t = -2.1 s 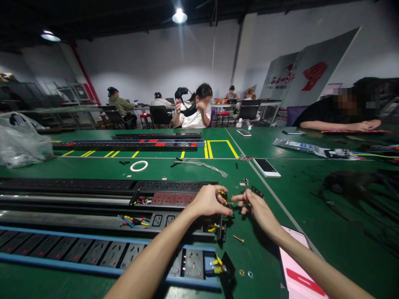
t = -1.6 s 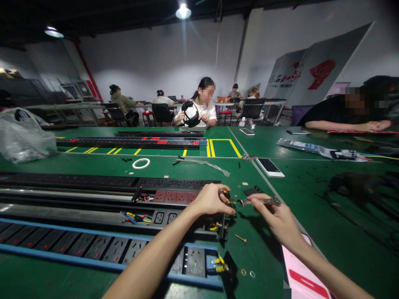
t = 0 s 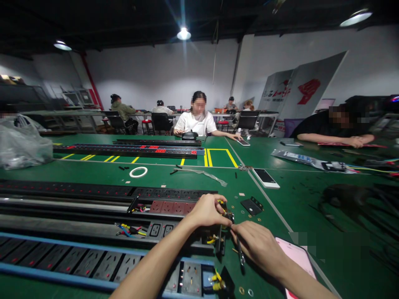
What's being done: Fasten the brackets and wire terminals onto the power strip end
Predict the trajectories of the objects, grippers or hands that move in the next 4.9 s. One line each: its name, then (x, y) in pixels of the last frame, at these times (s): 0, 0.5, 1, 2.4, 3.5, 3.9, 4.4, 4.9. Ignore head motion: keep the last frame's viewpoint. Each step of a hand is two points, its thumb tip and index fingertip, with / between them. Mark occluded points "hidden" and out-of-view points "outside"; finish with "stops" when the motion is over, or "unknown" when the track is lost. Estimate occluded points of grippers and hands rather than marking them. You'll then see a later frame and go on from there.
small metal wrench: (239, 246) (244, 236) (236, 199) (247, 232) (249, 243) (247, 240) (247, 240) (244, 207)
right hand: (236, 233)/(231, 234) (236, 229)/(231, 229) (230, 199)/(230, 204) (239, 228)/(236, 225) (242, 234)/(237, 231) (243, 232)/(235, 230) (244, 232)/(234, 229) (236, 211)/(235, 209)

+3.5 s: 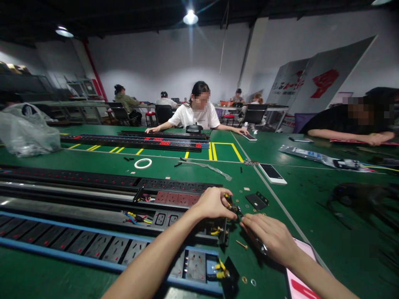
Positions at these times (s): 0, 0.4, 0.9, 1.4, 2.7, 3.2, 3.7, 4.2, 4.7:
small metal wrench: (254, 235) (251, 232) (251, 233) (250, 200) (251, 198) (249, 198) (244, 197) (251, 194) (255, 197)
right hand: (248, 226)/(242, 223) (248, 224)/(239, 222) (249, 224)/(239, 221) (241, 204)/(241, 202) (245, 212)/(250, 206) (246, 217)/(247, 207) (244, 215)/(245, 208) (246, 211)/(246, 204) (252, 191)/(250, 204)

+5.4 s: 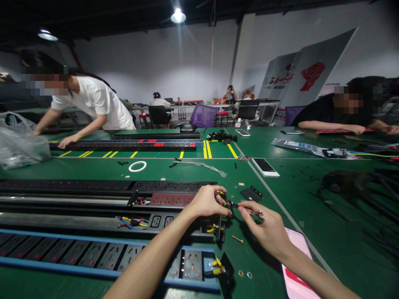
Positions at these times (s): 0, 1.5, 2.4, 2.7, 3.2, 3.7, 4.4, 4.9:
small metal wrench: (248, 210) (227, 186) (240, 187) (247, 215) (246, 223) (243, 229) (238, 212) (230, 187)
right hand: (241, 210)/(238, 209) (223, 190)/(225, 192) (233, 188)/(233, 192) (239, 213)/(234, 208) (242, 219)/(233, 213) (240, 220)/(230, 217) (234, 211)/(234, 211) (225, 188)/(231, 192)

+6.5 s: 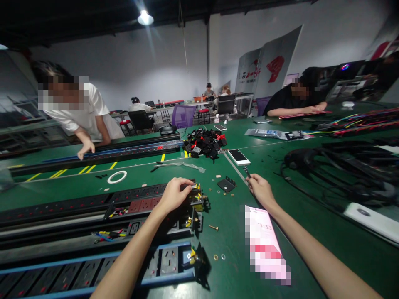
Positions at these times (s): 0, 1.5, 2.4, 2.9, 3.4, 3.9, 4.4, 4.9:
small metal wrench: (249, 178) (249, 187) (221, 185) stops
brass bolt: (214, 228) (195, 182) (182, 172) (187, 175) (188, 178) (192, 182) (194, 184) (195, 185)
left hand: (191, 187)/(194, 186) (197, 176)/(198, 178) (185, 172)/(185, 172) (186, 176)/(189, 175) (188, 179)/(189, 176) (191, 184)/(192, 182) (193, 185)/(193, 184) (196, 185)/(198, 182)
right hand: (248, 179)/(247, 182) (251, 188)/(250, 192) (242, 183)/(240, 184) (198, 187)/(196, 186) (193, 181)/(197, 184) (198, 186)/(198, 185) (195, 184)/(195, 186) (198, 189)/(195, 183)

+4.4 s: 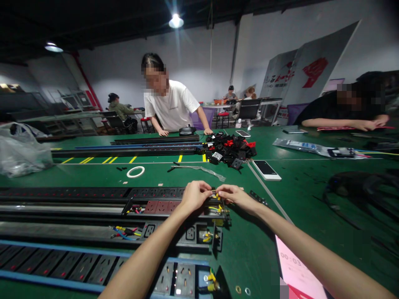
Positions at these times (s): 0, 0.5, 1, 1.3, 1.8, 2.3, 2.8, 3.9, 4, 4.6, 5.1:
left hand: (212, 193)/(212, 191) (216, 193)/(218, 191) (218, 192)/(220, 192) (215, 195)/(220, 196) (215, 194)/(221, 196) (215, 195)/(221, 197) (215, 194)/(220, 197) (214, 192)/(218, 194) (215, 193)/(219, 195) (216, 194)/(219, 192) (216, 196)/(219, 196)
right hand: (216, 193)/(215, 194) (219, 199)/(215, 191) (219, 198)/(227, 191) (220, 199)/(233, 194) (222, 199)/(236, 195) (222, 199)/(238, 197) (219, 200)/(234, 196) (218, 196)/(231, 196) (219, 196)/(231, 195) (217, 197)/(225, 191) (219, 196)/(228, 195)

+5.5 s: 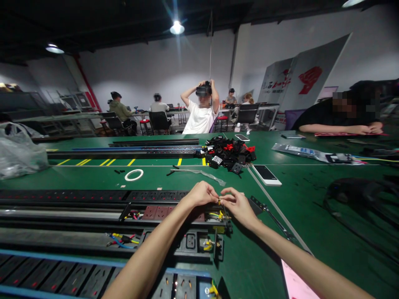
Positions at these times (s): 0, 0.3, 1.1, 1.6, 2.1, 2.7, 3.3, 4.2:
silver washer: outside outside outside outside outside outside (233, 205) (225, 203)
right hand: (218, 201)/(223, 195) (218, 198)/(228, 193) (219, 200)/(232, 202) (225, 203)/(232, 195) (270, 218)/(264, 217) outside (230, 206)/(231, 205) (222, 204)/(225, 202)

